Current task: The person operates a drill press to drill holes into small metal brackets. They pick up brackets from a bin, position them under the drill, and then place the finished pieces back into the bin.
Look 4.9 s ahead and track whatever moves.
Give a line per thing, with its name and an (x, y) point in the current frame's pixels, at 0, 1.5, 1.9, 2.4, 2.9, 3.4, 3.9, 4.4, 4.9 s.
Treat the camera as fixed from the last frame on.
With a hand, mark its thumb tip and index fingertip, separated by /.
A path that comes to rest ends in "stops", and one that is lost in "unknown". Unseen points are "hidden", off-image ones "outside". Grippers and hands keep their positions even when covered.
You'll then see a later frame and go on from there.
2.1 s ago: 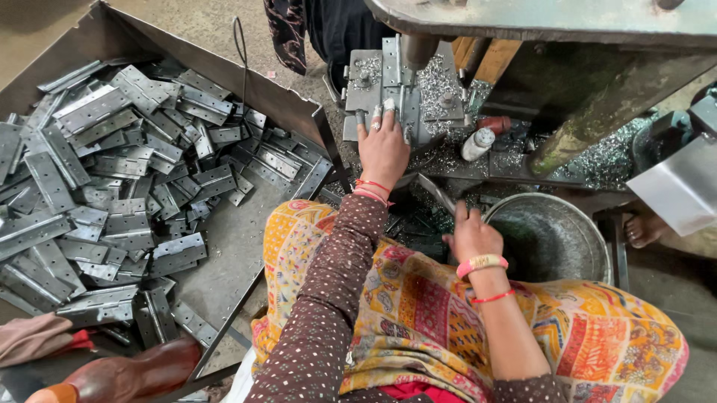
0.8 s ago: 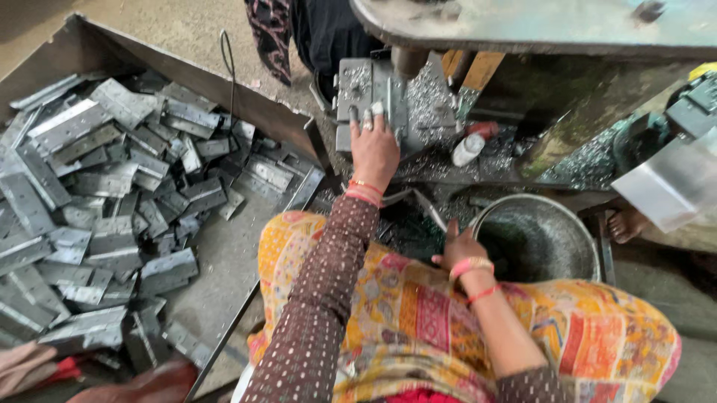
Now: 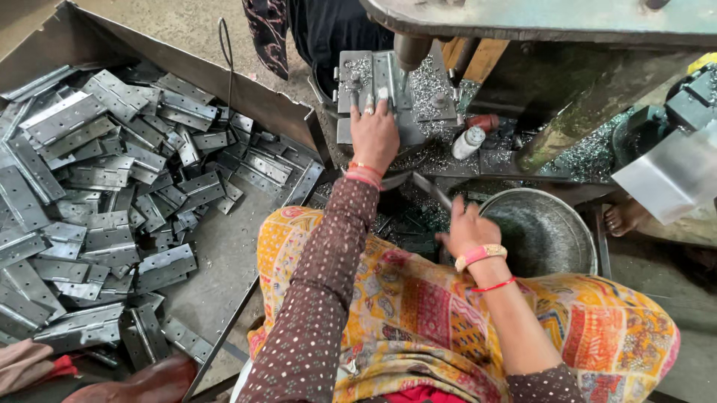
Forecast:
steel hinge bracket with holes: (390, 83) (384, 63) (396, 108) (396, 107) (392, 115) (390, 101) (390, 96) (389, 96) (393, 80)
left hand: (391, 120)/(387, 119) (379, 107)/(379, 112) (398, 149)/(393, 148) (397, 128)/(392, 126) (391, 154)/(378, 131) (390, 141)/(387, 128) (390, 129)/(387, 119) (388, 135)/(384, 124) (395, 115)/(393, 114)
right hand: (438, 236)/(461, 198) (433, 251)/(453, 207) (444, 209)/(460, 176) (445, 208)/(459, 178) (446, 208)/(456, 183) (436, 249)/(457, 206) (440, 248)/(458, 209) (436, 251)/(454, 205) (436, 250)/(461, 204)

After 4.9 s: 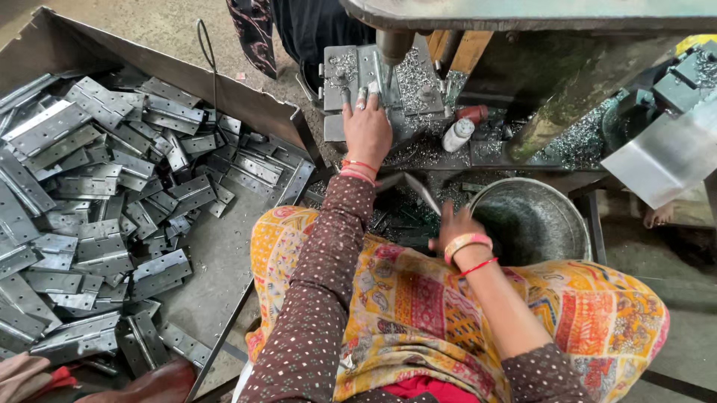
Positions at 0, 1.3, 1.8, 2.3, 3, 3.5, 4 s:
steel hinge bracket with holes: (161, 274) (141, 283) (185, 209) (380, 136) (391, 115) (388, 113) (380, 98)
left hand: (383, 112)/(380, 111) (184, 255)/(185, 248) (214, 231)/(225, 221) (355, 169)/(369, 150) (393, 139)/(382, 131) (392, 142)/(384, 137) (388, 129)/(383, 128)
right hand: (430, 244)/(452, 197) (464, 217)/(468, 202) (452, 220)/(461, 201) (442, 215)/(450, 196) (443, 220)/(450, 198) (438, 230)/(456, 207) (433, 243)/(452, 208)

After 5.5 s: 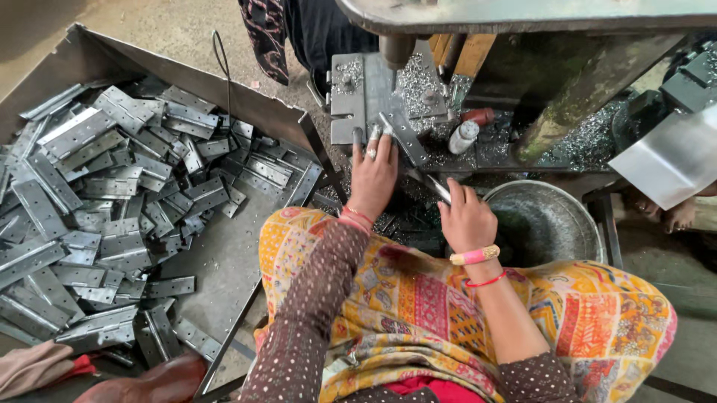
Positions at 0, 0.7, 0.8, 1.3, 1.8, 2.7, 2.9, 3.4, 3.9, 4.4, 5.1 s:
bent metal drill press lever: (432, 185) (427, 184) (426, 186) (423, 197) (414, 196) (406, 193) (403, 197) (412, 191) (437, 186) (428, 184) (430, 180)
steel hinge bracket with holes: (400, 134) (362, 116) (374, 120) (383, 107) (371, 96) (369, 100) (364, 101) (359, 92) (382, 74) stops
left hand: (396, 158)/(392, 146) (368, 138)/(343, 117) (380, 149)/(364, 136) (384, 148)/(379, 138) (377, 129)/(371, 120) (368, 128)/(365, 126) (364, 123)/(360, 118) (364, 123)/(361, 125) (294, 161)/(288, 148) (157, 230)/(120, 230) (192, 287)/(168, 288)
right hand: (439, 208)/(450, 184) (440, 208)/(449, 184) (439, 208)/(449, 184) (432, 252)/(453, 208) (430, 248)/(444, 205) (428, 230)/(437, 203) (422, 244)/(435, 210) (427, 237)/(444, 210) (454, 220)/(468, 205) (470, 224)/(475, 213) (464, 217)/(471, 206)

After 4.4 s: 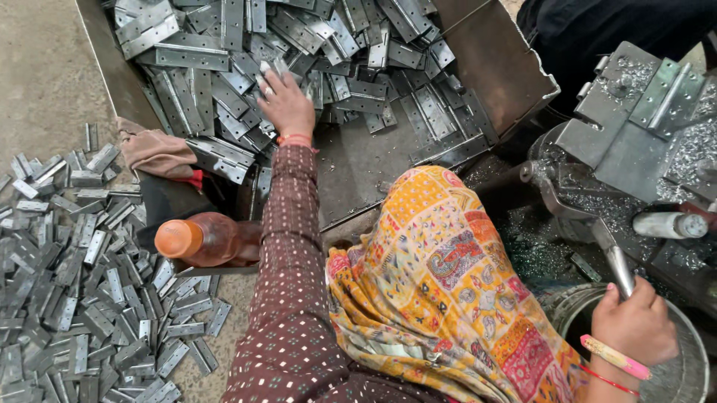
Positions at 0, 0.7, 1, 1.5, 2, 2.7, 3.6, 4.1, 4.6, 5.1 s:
bent metal drill press lever: (602, 233) (611, 231) (617, 240) (628, 252) (623, 248) (591, 242) (586, 246) (580, 239) (630, 241) (629, 233)
steel hinge bracket with holes: hidden (307, 123) (346, 132) (637, 160) (659, 141) (656, 137) (672, 108) (691, 80) (657, 136) (684, 105)
left hand: (308, 88)/(280, 67) (302, 161)/(284, 147) (337, 175)/(322, 148) (576, 178)/(576, 157) (641, 184)/(635, 161) (625, 174)/(625, 155) (639, 147)/(637, 137) (647, 121)/(638, 118) (610, 192)/(615, 178) (651, 143)/(654, 139)
right hand: (614, 302)/(634, 299) (617, 293)/(639, 290) (615, 282)/(640, 288) (616, 284)/(644, 283) (615, 282)/(642, 280) (564, 294)/(603, 283) (553, 298)/(610, 277) (541, 301)/(603, 272) (615, 275)/(677, 265) (612, 264)/(663, 252)

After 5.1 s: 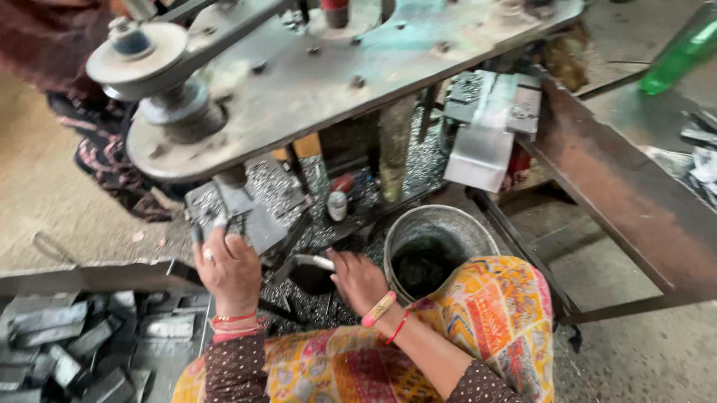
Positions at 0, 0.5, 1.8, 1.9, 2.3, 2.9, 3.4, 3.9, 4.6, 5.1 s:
bent metal drill press lever: (311, 261) (322, 259) (337, 269) (340, 264) (338, 271) (339, 268) (334, 261) (343, 277) (337, 253) (348, 257)
steel hinge bracket with holes: (222, 215) (231, 236) (250, 220) (254, 222) (245, 216) (244, 216) (233, 191) (238, 199) stops
left hand: (243, 235)/(239, 234) (258, 270)/(243, 257) (268, 237)/(264, 232) (272, 234)/(265, 230) (268, 239)/(263, 233) (268, 242)/(261, 233) (265, 227)/(268, 227) (256, 216)/(257, 219) outside outside
right hand: (334, 276)/(331, 248) (339, 276)/(334, 249) (371, 312)/(371, 268) (367, 299)/(371, 266) (372, 317)/(371, 270) (373, 314)/(374, 270) (369, 315)/(367, 264) (375, 319)/(372, 268) (379, 272)/(374, 255) (374, 273)/(374, 255)

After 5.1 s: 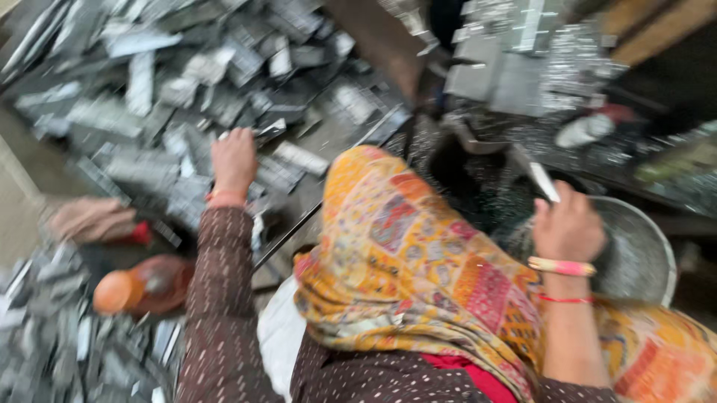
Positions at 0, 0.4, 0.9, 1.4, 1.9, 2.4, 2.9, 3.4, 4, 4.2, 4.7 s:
bent metal drill press lever: (531, 168) (526, 165) (521, 166) (504, 168) (514, 161) (500, 171) (507, 171) (502, 173) (509, 171) (522, 160) (520, 161)
steel hinge bracket with holes: (258, 132) (492, 34) (551, 93) (545, 60) (528, 59) (536, 40) (530, 41) (540, 19) (543, 7) (543, 53) (599, 64)
left hand: (249, 143)/(251, 139) (447, 71)/(457, 45) (491, 124)/(476, 97) (494, 101)/(491, 89) (502, 103)/(488, 94) (494, 88)/(489, 78) (495, 84)/(489, 80) (502, 74)/(499, 68) (505, 52)/(495, 58) (507, 94)/(494, 95) (517, 86)/(517, 75)
right hand: (539, 203)/(560, 189) (533, 202)/(552, 184) (525, 199)/(545, 182) (504, 221)/(533, 201) (509, 205)/(540, 195) (491, 230)/(527, 205) (499, 225)/(533, 202) (491, 236)/(529, 202) (502, 228)/(539, 195) (522, 198)/(563, 169) (525, 197)/(558, 169)

